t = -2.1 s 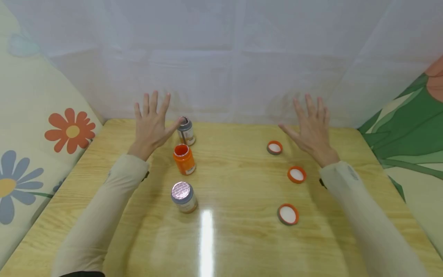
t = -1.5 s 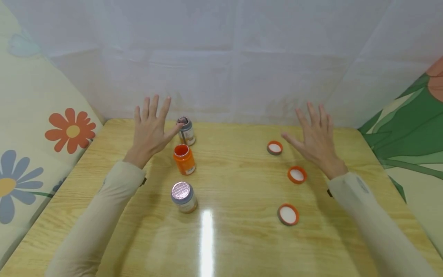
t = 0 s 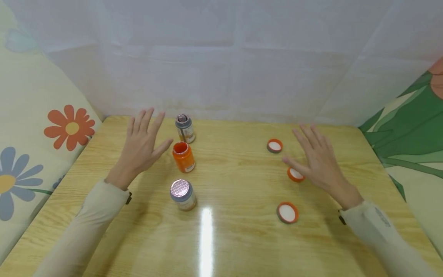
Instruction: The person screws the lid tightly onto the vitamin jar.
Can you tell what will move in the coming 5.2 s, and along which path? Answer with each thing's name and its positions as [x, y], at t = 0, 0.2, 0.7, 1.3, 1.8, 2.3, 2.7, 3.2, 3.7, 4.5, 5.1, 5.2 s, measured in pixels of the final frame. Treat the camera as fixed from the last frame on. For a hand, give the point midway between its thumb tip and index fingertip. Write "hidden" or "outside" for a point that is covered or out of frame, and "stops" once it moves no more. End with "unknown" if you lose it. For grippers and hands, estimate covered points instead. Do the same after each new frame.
left hand: [168, 125] [164, 131] [162, 137] [162, 146] [165, 154] [166, 159] [168, 166] [174, 175] [181, 185] [183, 194] stops
right hand: [292, 144] [292, 151] [288, 158] [289, 166] [289, 174] [288, 180] [287, 186] [284, 195] [284, 204] [285, 215] stops

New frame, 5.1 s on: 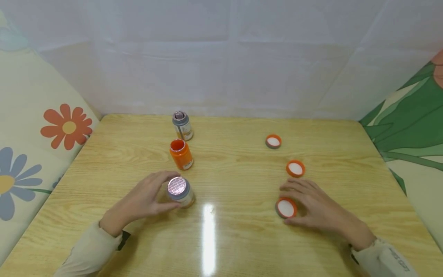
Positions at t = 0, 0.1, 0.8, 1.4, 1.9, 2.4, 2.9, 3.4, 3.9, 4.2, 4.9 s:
wide gray vitamin jar with foil seal: [181, 192] [181, 192] [182, 192] [188, 195] [197, 195] [204, 195] [206, 194] stops
large gray lid with orange rim: [286, 209] [285, 208] [279, 202] [272, 198] [269, 197] [265, 195] [261, 195] [256, 195] [248, 195] [242, 196] [236, 192]
left hand: [180, 192] [180, 192] [184, 194] [190, 198] [201, 199] [207, 199] [210, 198] stops
right hand: [285, 210] [285, 210] [279, 204] [273, 200] [270, 198] [265, 199] [261, 199] [255, 200] [249, 199] [242, 200] [234, 197]

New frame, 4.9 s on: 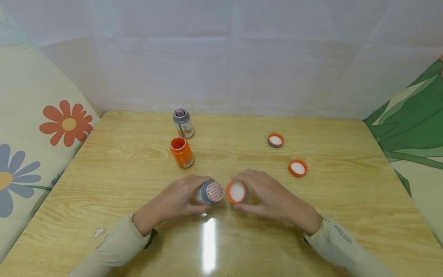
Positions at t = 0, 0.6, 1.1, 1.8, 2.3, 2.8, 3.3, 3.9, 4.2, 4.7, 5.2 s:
large gray lid with orange rim: [237, 192] [233, 191] [226, 190] [217, 192] stops
right hand: [235, 196] [233, 195] [225, 193] [214, 194] [211, 194] [212, 195] stops

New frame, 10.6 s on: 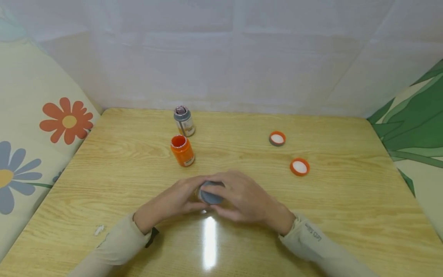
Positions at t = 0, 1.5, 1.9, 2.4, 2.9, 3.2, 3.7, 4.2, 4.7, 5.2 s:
wide gray vitamin jar with foil seal: [206, 194] [207, 194] [207, 194] [207, 195] [199, 189] [183, 183] [162, 168] [149, 157] [147, 152] [147, 152]
large gray lid with orange rim: [213, 192] [214, 193] [214, 193] [214, 193] [197, 183] [179, 177] [156, 162] [143, 151] [142, 145] [142, 145]
left hand: [216, 197] [216, 197] [216, 195] [216, 196] [205, 192] [187, 185] [165, 167] [149, 156] [145, 163] [159, 165]
right hand: [209, 201] [205, 201] [207, 202] [205, 201] [218, 192] [229, 187] [231, 188] [234, 188] [237, 186] [242, 181]

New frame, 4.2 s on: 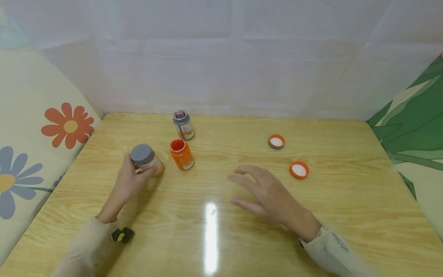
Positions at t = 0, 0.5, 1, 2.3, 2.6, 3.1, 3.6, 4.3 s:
orange vitamin jar: [181, 155] [181, 155] [181, 155] [181, 154] [181, 154] [186, 155] [190, 158] [195, 163]
left hand: [148, 160] [144, 166] [158, 168] [184, 153] [184, 154] [188, 155] [193, 158] [198, 165]
right hand: [232, 190] [235, 189] [240, 184] [253, 173] [253, 172] [252, 176] [263, 173] [278, 165]

